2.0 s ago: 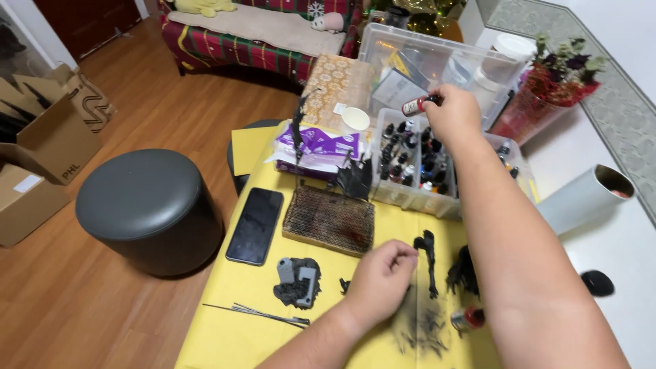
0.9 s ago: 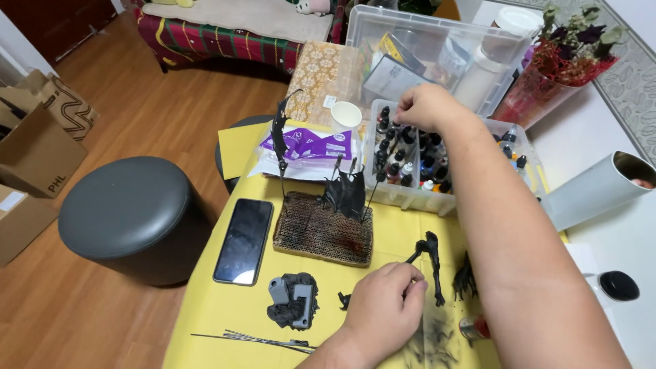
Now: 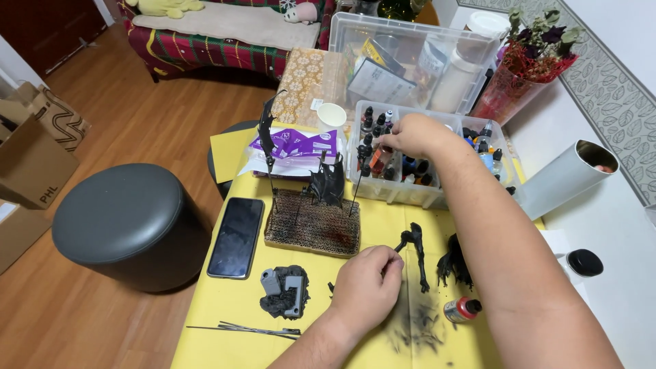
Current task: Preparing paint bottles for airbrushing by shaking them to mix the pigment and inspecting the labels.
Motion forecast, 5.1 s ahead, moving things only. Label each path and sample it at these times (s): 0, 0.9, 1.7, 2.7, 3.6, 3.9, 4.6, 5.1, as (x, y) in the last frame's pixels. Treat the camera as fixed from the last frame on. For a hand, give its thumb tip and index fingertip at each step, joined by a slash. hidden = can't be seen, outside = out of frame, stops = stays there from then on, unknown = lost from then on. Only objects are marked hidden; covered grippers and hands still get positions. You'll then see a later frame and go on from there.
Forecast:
left hand: (396, 263)/(398, 269) (397, 263)/(399, 270) (395, 262)/(398, 268) (395, 263)/(397, 270) (395, 264)/(398, 270) (395, 264)/(399, 271) (396, 273)/(411, 267) (395, 282)/(413, 270)
right hand: (376, 139)/(400, 153) (422, 167)/(407, 159) (436, 131)/(414, 126) (439, 114)/(432, 110) (423, 109)/(440, 122) (426, 117)/(435, 121) (476, 113)/(476, 92) (459, 326)/(465, 297)

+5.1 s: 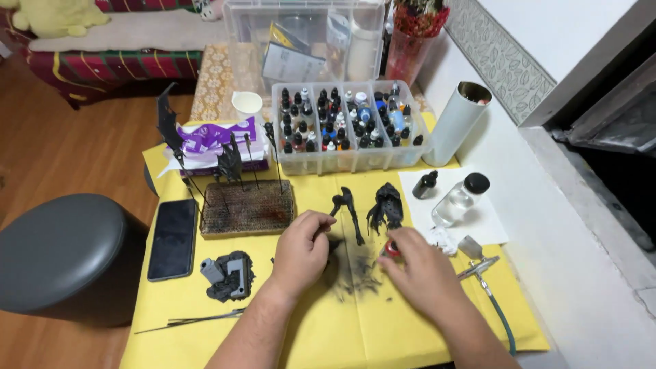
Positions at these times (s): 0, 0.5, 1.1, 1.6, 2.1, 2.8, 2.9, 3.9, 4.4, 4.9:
bright red paint bottle with black cap: (393, 249) (356, 244) (360, 248) (352, 246) (338, 229) (338, 229) (337, 228) (315, 223) stops
brown paint bottle with white label: hidden hidden hidden hidden hidden (406, 134) (406, 133) (343, 207) (345, 222) (384, 200)
left hand: (318, 236)/(333, 222) (363, 251)/(365, 222) (362, 255)/(359, 241) (355, 256)/(354, 238) (338, 240)/(336, 225) (335, 242)/(334, 227) (336, 241)/(334, 226) (339, 228)/(328, 206) (334, 225)/(337, 219) (315, 212)/(325, 213)
right hand: (379, 260)/(384, 235) (351, 254)/(352, 230) (361, 245)/(358, 237) (390, 223)/(376, 216) (415, 126)/(419, 129) (406, 122)/(420, 124) (407, 118)/(421, 121) (348, 176)/(361, 199) (349, 204)/(337, 206) (395, 179)/(389, 177)

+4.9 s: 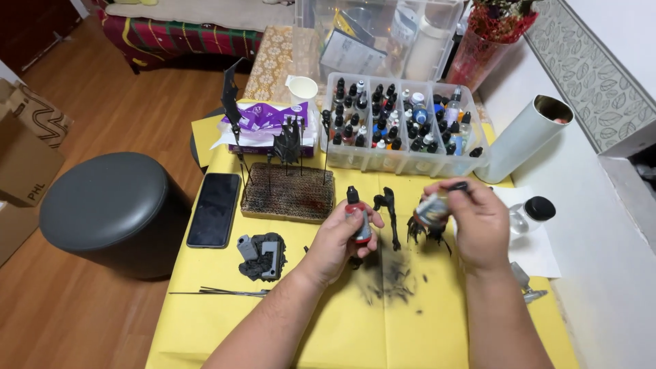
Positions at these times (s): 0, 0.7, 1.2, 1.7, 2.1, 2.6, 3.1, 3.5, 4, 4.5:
bright red paint bottle with black cap: (357, 216) (357, 217) (362, 284) (352, 311) (357, 313) (350, 320) (352, 314) (352, 310) (355, 315) (355, 314)
brown paint bottle with white label: (436, 208) (480, 204) (487, 289) (467, 303) (420, 329) (474, 338) (487, 324) (444, 301) (438, 326) (462, 346)
left hand: (360, 208)/(369, 210) (358, 210)/(369, 208) (375, 299)/(377, 278) (363, 327)/(362, 286) (366, 330)/(366, 293) (361, 334)/(360, 299) (362, 329)/(362, 293) (361, 325)/(360, 290) (364, 332)/(364, 297) (363, 330)/(365, 300)
right hand: (452, 189)/(446, 185) (514, 184)/(489, 181) (519, 274)/(508, 268) (495, 286)/(495, 281) (441, 306)/(416, 310) (498, 307)/(486, 297) (515, 307)/(494, 301) (460, 302)/(452, 283) (454, 316)/(448, 305) (487, 318)/(463, 316)

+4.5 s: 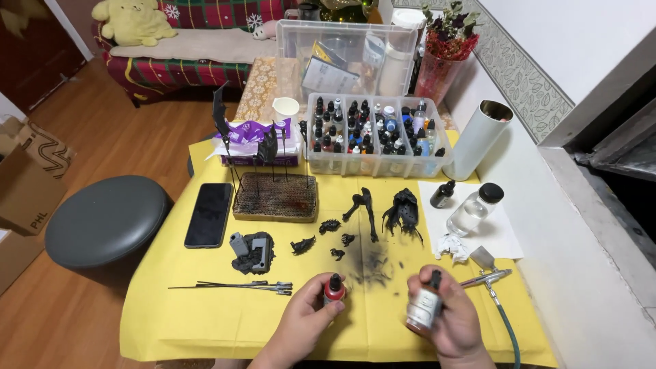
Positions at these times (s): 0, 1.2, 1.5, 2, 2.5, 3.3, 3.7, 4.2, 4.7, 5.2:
brown paint bottle with white label: (424, 306) (404, 305) (398, 280) (409, 303) (413, 310) (395, 297) (391, 287) (414, 310) (395, 304) (401, 282)
right hand: (443, 279)/(424, 281) (420, 285)/(413, 282) (403, 286)/(397, 270) (426, 282)/(419, 277) (424, 285)/(415, 285) (406, 286)/(400, 274) (395, 290)/(391, 276) (433, 287)/(416, 283) (410, 290)/(401, 280) (404, 283)/(402, 271)

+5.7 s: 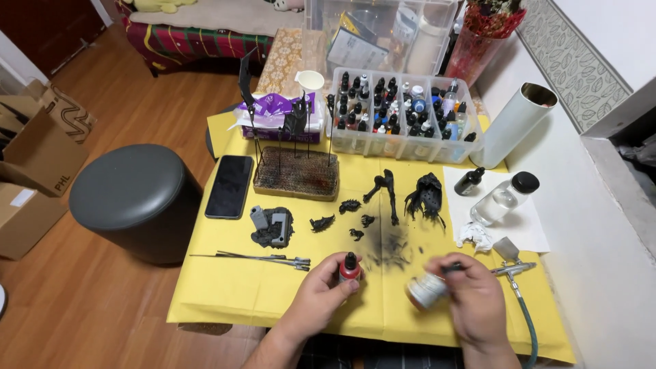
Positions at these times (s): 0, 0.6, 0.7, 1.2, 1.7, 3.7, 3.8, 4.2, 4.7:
bright red paint bottle with black cap: (350, 270) (348, 270) (349, 270) (350, 274) (359, 269) (414, 305) (408, 281) (413, 274) (406, 264)
brown paint bottle with white label: (429, 289) (463, 257) (477, 253) (408, 300) (433, 247) stops
left hand: (357, 283)/(360, 260) (357, 282)/(360, 258) (357, 282)/(359, 258) (358, 284)/(361, 260) (370, 286)/(364, 254) (404, 363)/(406, 320) outside (371, 297)/(352, 305) (370, 295)/(351, 305)
right hand: (449, 269)/(443, 260) (487, 240)/(474, 239) (495, 240)/(479, 239) (453, 254)/(440, 256) (438, 242)/(440, 226) (424, 309)/(415, 283) (428, 304)/(416, 285) (423, 278)/(414, 261) (416, 271)/(408, 254)

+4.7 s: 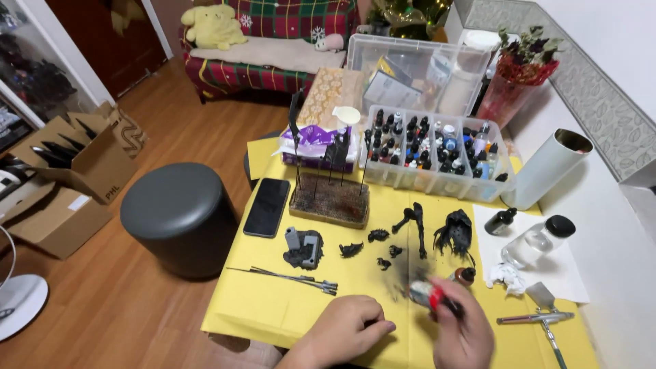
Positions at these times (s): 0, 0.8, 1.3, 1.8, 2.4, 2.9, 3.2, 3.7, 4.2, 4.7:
bright red paint bottle with black cap: (432, 297) (449, 308) (437, 305) (445, 343) (434, 311) (440, 340) (429, 312) (427, 318) (433, 342) (424, 314)
right hand: (441, 305)/(434, 287) (462, 308)/(453, 296) (459, 315)/(449, 305) (450, 318)/(437, 308) (457, 315)/(444, 305) (446, 316)/(434, 307) (444, 317)/(436, 304) (453, 318)/(441, 307) (438, 322)/(431, 308) (434, 319)/(427, 308)

